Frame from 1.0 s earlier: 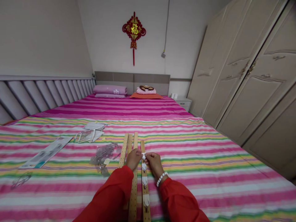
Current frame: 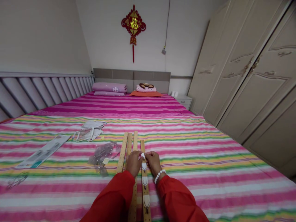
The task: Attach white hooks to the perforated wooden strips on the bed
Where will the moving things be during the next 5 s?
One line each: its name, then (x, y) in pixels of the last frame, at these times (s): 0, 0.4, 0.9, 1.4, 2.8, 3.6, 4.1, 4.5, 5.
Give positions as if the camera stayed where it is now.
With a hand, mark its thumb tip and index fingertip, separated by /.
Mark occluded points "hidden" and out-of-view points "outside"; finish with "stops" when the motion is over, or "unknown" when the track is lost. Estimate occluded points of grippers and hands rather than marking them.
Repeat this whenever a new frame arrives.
white adhesive hook: hidden hidden hidden hidden hidden (136, 154) (143, 153) stops
left hand: (141, 157)/(142, 153) (142, 157)/(144, 156) (140, 160)/(144, 158) (140, 159)/(145, 156) (105, 163)/(107, 163) (137, 153)/(135, 153) (144, 154)/(142, 152) (144, 151)/(143, 152) (143, 153)/(142, 150)
right hand: (144, 153)/(146, 155) (144, 153)/(147, 156) (144, 154)/(147, 156) (145, 154)/(146, 159) (146, 158)/(147, 165) (149, 155)/(149, 158) (146, 154)/(145, 154) stops

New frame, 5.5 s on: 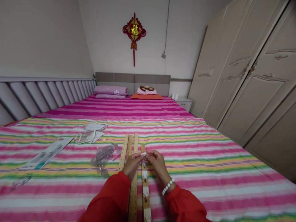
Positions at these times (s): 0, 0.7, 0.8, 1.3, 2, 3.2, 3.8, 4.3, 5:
left hand: (147, 155)/(147, 155) (145, 151)/(143, 150) (144, 152)/(143, 151) (142, 152)/(144, 152) (142, 155)/(145, 156) (142, 156)/(144, 156) (141, 158)/(144, 157) (118, 155)/(120, 155) (121, 153)/(120, 151)

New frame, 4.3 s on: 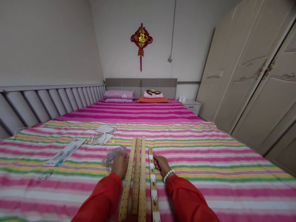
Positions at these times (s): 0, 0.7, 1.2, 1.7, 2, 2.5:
clear adhesive hook: hidden (128, 155) (148, 154) (151, 148) stops
left hand: (127, 157)/(129, 157) (130, 155)/(128, 154) (148, 154)/(146, 153) (150, 149)/(150, 147) (148, 151)/(150, 148) (147, 151)/(149, 146)
right hand: (153, 153)/(155, 161) (156, 155)/(158, 160) (151, 151)/(151, 153) (152, 148)/(153, 148) stops

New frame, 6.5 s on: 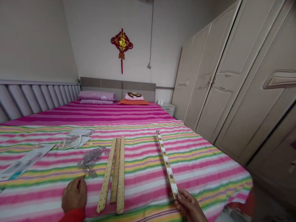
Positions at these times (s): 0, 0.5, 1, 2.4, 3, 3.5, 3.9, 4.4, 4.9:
clear adhesive hook: hidden hidden hidden (95, 169) (122, 183) (126, 190) (129, 189) (127, 197) (128, 203)
left hand: (82, 179)/(84, 177) (82, 180)/(84, 177) (84, 179)/(85, 180) (98, 171)/(97, 173) (116, 187)/(120, 184) (118, 198)/(119, 194) (122, 196)/(124, 194) (125, 197)/(125, 193) (129, 200)/(126, 202)
right hand: (177, 195)/(175, 190) (181, 199)/(179, 194) (135, 210)/(131, 211) (141, 195)/(140, 201) (127, 184)/(127, 184) (132, 183)/(131, 186) (135, 187)/(135, 186) (130, 199)/(130, 200) (132, 201)/(135, 210)

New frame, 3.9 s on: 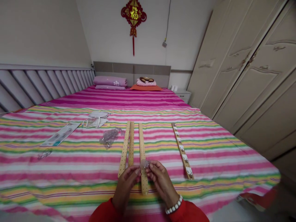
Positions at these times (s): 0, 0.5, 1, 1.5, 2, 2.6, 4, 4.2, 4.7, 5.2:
perforated wooden strip: (142, 155) (142, 155) (142, 155) (142, 155) (142, 155) (142, 155) (146, 153) (144, 149) (146, 150) (146, 150)
clear adhesive hook: (144, 165) (143, 171) (144, 176) (145, 179) (144, 180) (144, 183) (147, 177) (146, 170) (148, 172) (147, 173)
left hand: (139, 169)/(139, 168) (142, 170)/(140, 168) (145, 174)/(141, 174) (145, 175)/(142, 178) stops
right hand: (150, 165)/(150, 164) (146, 173)/(145, 174) (147, 175)/(149, 182) (147, 177)/(152, 186) (147, 178)/(152, 187) (147, 179)/(148, 185) (145, 182)/(147, 183) (145, 175)/(146, 176) (147, 176)/(148, 180) (155, 177)/(154, 176)

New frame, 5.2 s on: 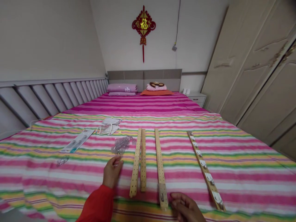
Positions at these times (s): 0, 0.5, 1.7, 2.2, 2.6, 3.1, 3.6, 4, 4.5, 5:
clear adhesive hook: hidden (117, 158) (161, 181) (162, 172) (162, 171) (162, 172) (162, 173) (161, 174) stops
left hand: (125, 160)/(122, 157) (120, 157)/(118, 159) (157, 177)/(158, 179) (159, 173)/(159, 173) (161, 171)/(159, 170) (160, 173)/(159, 172) (160, 174)/(159, 172) (157, 176)/(158, 170) (157, 179)/(159, 174) (158, 180)/(157, 175)
right hand: (172, 200)/(171, 197) (175, 190)/(174, 189) (166, 180)/(164, 179) (167, 169)/(166, 167) (164, 166)/(163, 165) (162, 166)/(163, 166) (161, 167)/(163, 168) (161, 168)/(163, 168) (160, 169)/(165, 166) (159, 169)/(166, 168)

